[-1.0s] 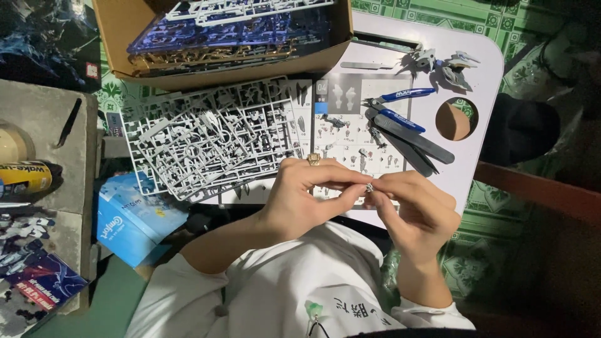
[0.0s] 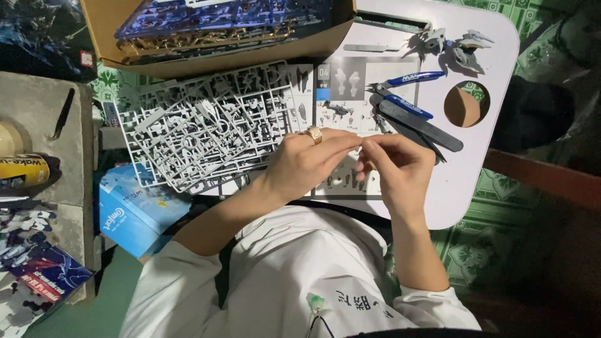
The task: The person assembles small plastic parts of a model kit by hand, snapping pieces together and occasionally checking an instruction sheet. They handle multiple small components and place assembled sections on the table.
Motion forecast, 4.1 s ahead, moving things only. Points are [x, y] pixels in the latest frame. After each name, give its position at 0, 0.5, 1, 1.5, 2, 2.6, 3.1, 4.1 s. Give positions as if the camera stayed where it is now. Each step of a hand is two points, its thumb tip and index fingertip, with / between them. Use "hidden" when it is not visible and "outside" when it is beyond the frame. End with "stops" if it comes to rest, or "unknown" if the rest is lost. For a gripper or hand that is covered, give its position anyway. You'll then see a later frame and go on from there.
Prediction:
small grey-white model subassembly: [362, 145] [325, 143] [312, 149] [316, 157] [344, 172] [342, 168] [343, 169] [349, 170]
tiny grey plastic piece: hidden hidden hidden [367, 159] [351, 168] [347, 168] [347, 170] hidden
left hand: [348, 143]/[361, 141] [316, 145]/[323, 143] [305, 152]/[312, 149] [310, 159]/[315, 156] [339, 174]/[342, 167] [337, 170]/[344, 163] [334, 172]/[341, 167] [341, 174]/[348, 165]
right hand: [365, 145]/[363, 145] [353, 142]/[352, 143] [406, 146]/[400, 141] [373, 164]/[370, 159] [356, 170]/[355, 164] [354, 174]/[346, 170] [351, 172]/[345, 167] [354, 170]/[350, 167]

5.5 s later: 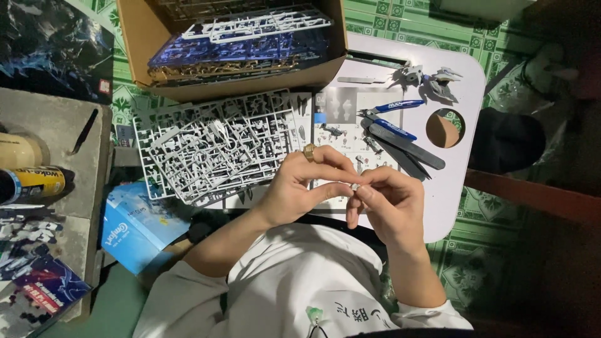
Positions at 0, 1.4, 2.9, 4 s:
small grey-white model subassembly: [355, 187] [358, 182] hidden [360, 174]
left hand: [352, 192]/[356, 182] [351, 182]/[354, 181] [351, 170]/[355, 172] [351, 171]/[354, 176]
right hand: [360, 188]/[356, 186] [357, 182]/[362, 179] [359, 169]/[362, 170] [359, 173]/[361, 174]

